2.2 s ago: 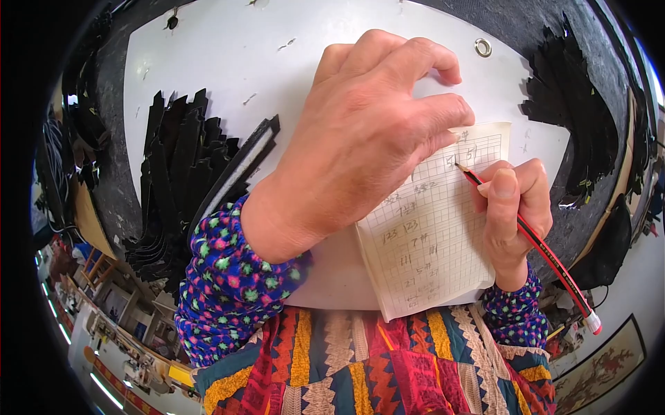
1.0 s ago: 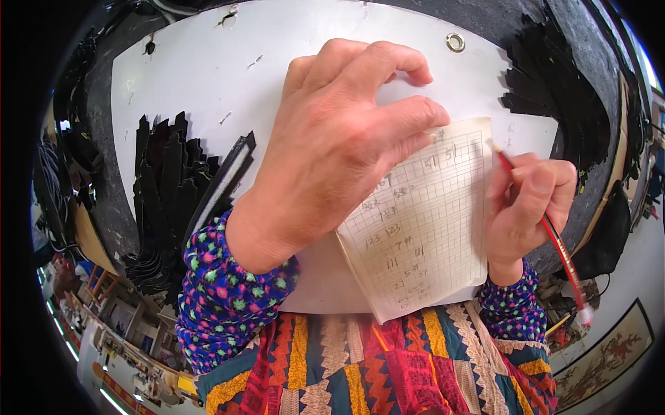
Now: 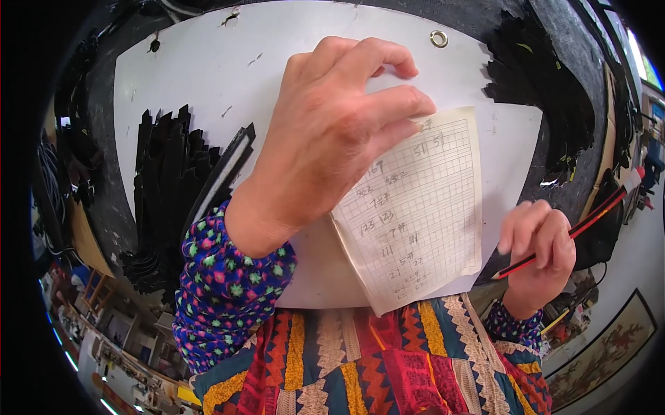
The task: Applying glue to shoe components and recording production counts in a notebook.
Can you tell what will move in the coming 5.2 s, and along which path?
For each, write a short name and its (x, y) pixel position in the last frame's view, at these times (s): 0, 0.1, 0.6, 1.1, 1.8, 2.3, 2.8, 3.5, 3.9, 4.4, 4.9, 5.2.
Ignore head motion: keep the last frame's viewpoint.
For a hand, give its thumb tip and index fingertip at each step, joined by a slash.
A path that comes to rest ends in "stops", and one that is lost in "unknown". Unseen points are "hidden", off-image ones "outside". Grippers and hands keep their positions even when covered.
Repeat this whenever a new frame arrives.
red and black pencil with eraser: (572, 232) (560, 243) (527, 199) (527, 205) (480, 208) (481, 205) (484, 201) (483, 193) (518, 199) (488, 188) (511, 189) (517, 190)
right hand: (574, 232)/(523, 246) (581, 241)/(511, 231) (507, 184)/(501, 167) (499, 184)/(497, 167) (483, 220)/(475, 239) (484, 212)/(477, 236) (486, 208)/(478, 236) (484, 205)/(478, 224) (521, 206)/(499, 228) (486, 191)/(476, 217) (578, 173)/(491, 184) (478, 173)/(485, 154)

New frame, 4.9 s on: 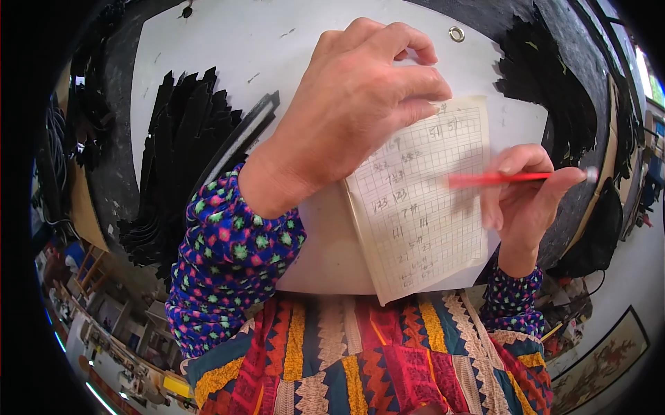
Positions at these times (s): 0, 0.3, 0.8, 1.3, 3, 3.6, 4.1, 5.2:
red and black pencil with eraser: (519, 177) (525, 177) (529, 193) (529, 196) (539, 196) (540, 198) (543, 200) (458, 159)
grid-paper notebook: (421, 201) (421, 201) (421, 201) (421, 201) (421, 201) (421, 201) (421, 201) (419, 218)
right hand: (582, 166)/(501, 171) (488, 161)/(495, 142) (459, 164)/(469, 155) (452, 162)/(467, 159) (468, 152)/(479, 152) (471, 152)/(481, 153) (475, 150)/(487, 153) (473, 119)/(480, 96)

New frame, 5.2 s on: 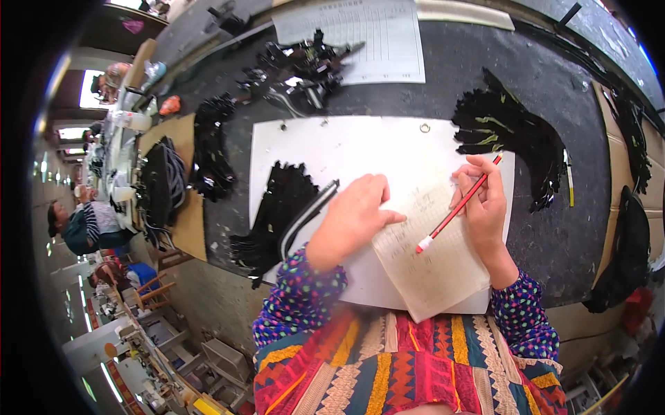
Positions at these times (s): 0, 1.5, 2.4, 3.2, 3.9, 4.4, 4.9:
grid-paper notebook: (432, 247) (470, 42) (467, 30) (469, 20) (505, 61) stops
curved black shoe strap: (303, 216) (303, 216) (303, 216) (303, 216) (326, 196) (369, 201) (360, 208)
yellow and clear pen: (569, 178) (569, 178) (569, 178) hidden hidden (567, 147) (504, 173)
left hand: (398, 216)/(379, 198) (430, 54)/(407, 36) (431, 30)/(418, 15) (352, 254)/(357, 245) (309, 227)/(304, 222) (360, 239)/(361, 232) (361, 252)/(364, 245)
right hand: (464, 176)/(468, 158) (518, 64)/(519, 60) (517, 45)/(519, 37) (514, 26)/(522, 23) (570, 152)/(571, 144) (574, 156)/(575, 148) (543, 173)/(544, 165)

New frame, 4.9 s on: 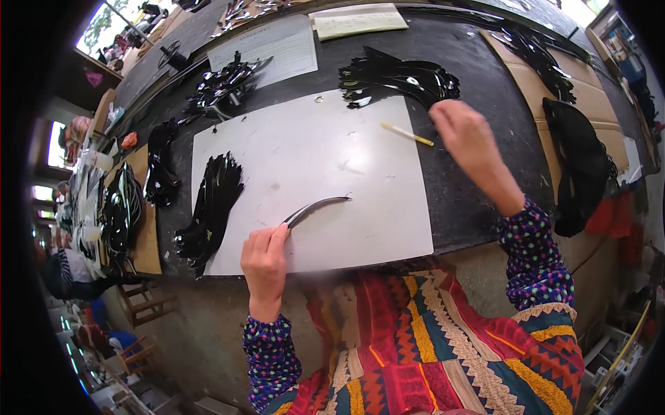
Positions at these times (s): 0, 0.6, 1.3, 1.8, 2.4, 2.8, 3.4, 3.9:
curved black shoe strap: (296, 217) (299, 222) (287, 217) (282, 217) (284, 229) (321, 204) (328, 200) (324, 197)
yellow and clear pen: (407, 134) (415, 124) (415, 128) (415, 139) (394, 148) (393, 145) (401, 145) (404, 149)
thin metallic pen refill: hidden (467, 102) (426, 109) (426, 112) (408, 124) (410, 122) (416, 121) (422, 125)
left hand: (283, 234)/(283, 225) (285, 239)/(289, 226) (297, 224)/(303, 200) (309, 222)/(313, 198) (290, 242)/(281, 217) (334, 222)/(323, 196) (354, 218)/(345, 201) (318, 232)/(317, 209)
right hand: (440, 115)/(441, 111) (471, 110)/(475, 98) (420, 133)/(417, 119) (423, 140)/(419, 128) (401, 150)/(398, 142) (400, 149)/(398, 139) (408, 150)/(407, 142) (414, 154)/(411, 146)

